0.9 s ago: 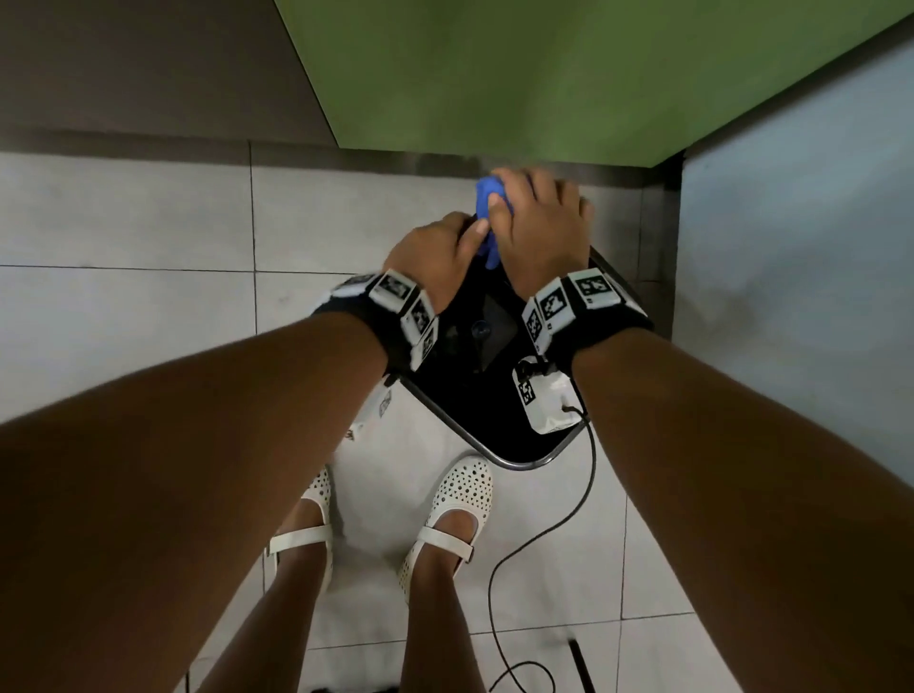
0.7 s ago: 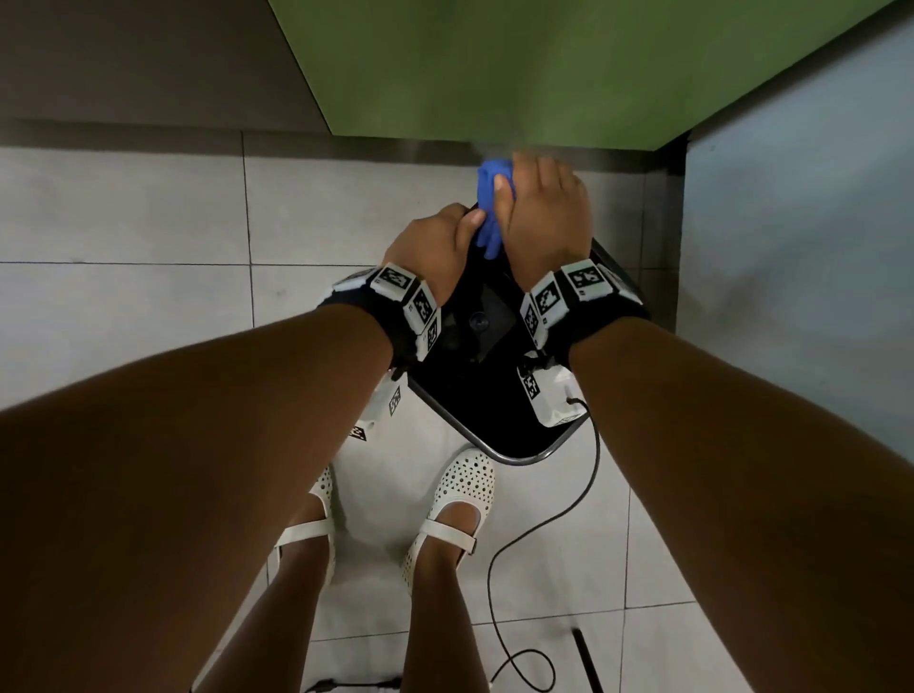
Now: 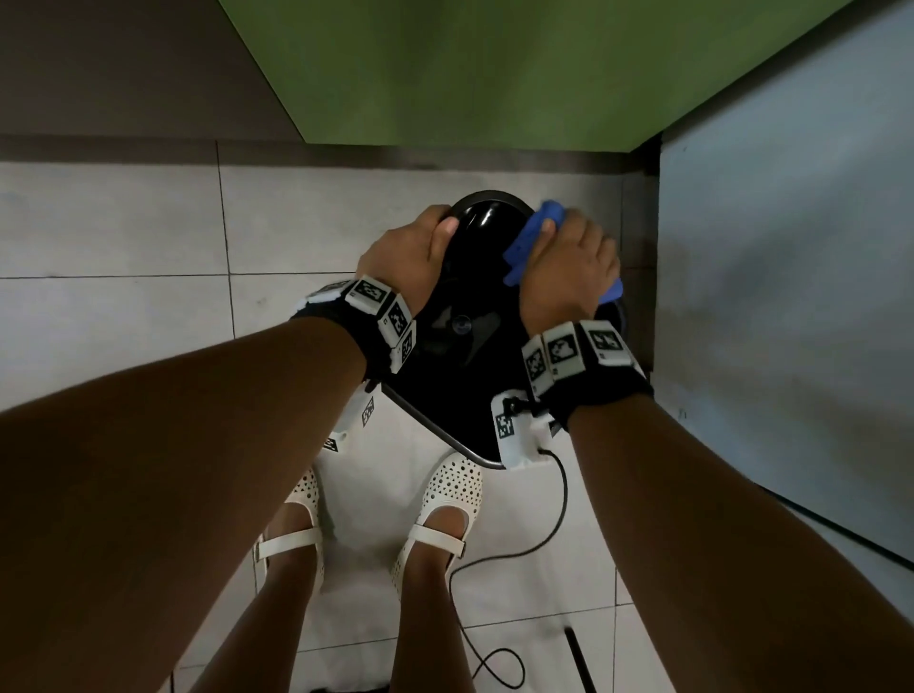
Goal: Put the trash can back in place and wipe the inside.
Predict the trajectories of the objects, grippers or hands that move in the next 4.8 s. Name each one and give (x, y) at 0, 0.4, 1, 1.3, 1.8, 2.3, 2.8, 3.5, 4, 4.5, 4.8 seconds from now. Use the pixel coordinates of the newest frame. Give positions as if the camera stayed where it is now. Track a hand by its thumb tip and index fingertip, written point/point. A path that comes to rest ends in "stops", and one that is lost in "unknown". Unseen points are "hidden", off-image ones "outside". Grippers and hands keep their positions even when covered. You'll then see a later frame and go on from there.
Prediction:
black trash can: (483, 332) (489, 342) (465, 328) (448, 323) (451, 339) (453, 336) (463, 339) (464, 318) stops
blue cloth: (536, 240) (503, 226) (505, 231) (454, 214) (523, 261) (479, 215) (555, 340) (479, 215) (505, 221) (507, 221) (475, 197)
left hand: (451, 212)/(449, 210) (454, 224)/(451, 222) (390, 222)/(382, 183) (443, 197)/(431, 206) (458, 209)/(435, 229) (446, 211)/(440, 220) (444, 211)/(437, 223) (411, 188)/(409, 198) (402, 201)/(400, 217) (440, 196)/(431, 202) (436, 197)/(426, 211)
right hand: (548, 222)/(555, 233) (512, 215)/(534, 194) (527, 219)/(535, 190) (465, 200)/(463, 166) (538, 261)/(567, 238) (485, 204)/(499, 169) (559, 339)/(597, 320) (488, 215)/(480, 176) (506, 219)/(517, 179) (520, 211)/(537, 178) (480, 194)/(491, 151)

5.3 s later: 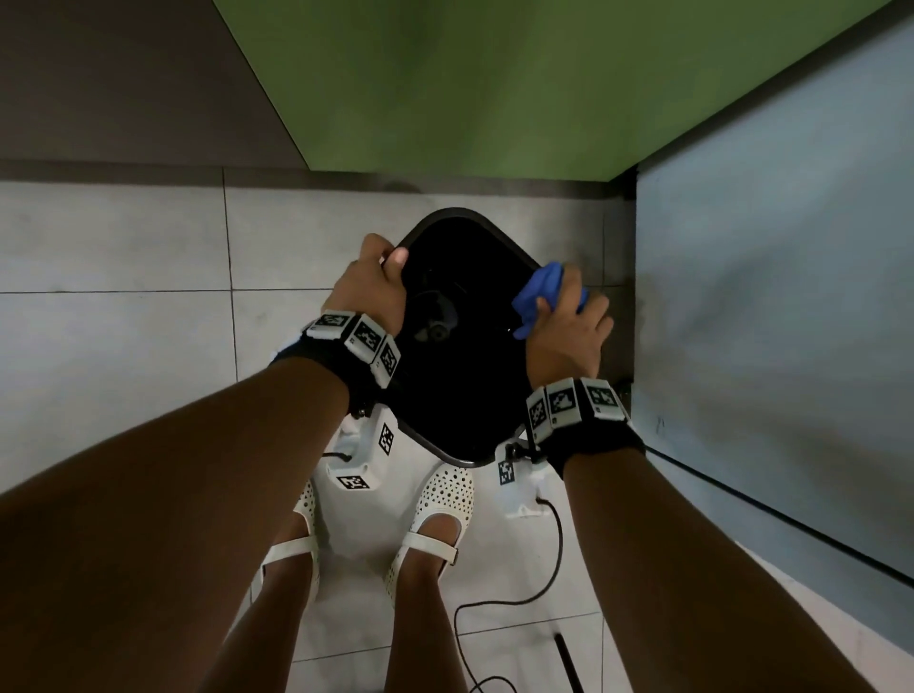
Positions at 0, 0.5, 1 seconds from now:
black trash can: (460, 337) (443, 329) (431, 337)
blue cloth: (540, 294) (516, 266) (521, 263)
left hand: (396, 242)/(388, 256) (338, 283)/(337, 297) (322, 314)/(300, 317)
right hand: (543, 297)/(573, 268) (524, 266)/(555, 238) (519, 263)/(536, 239)

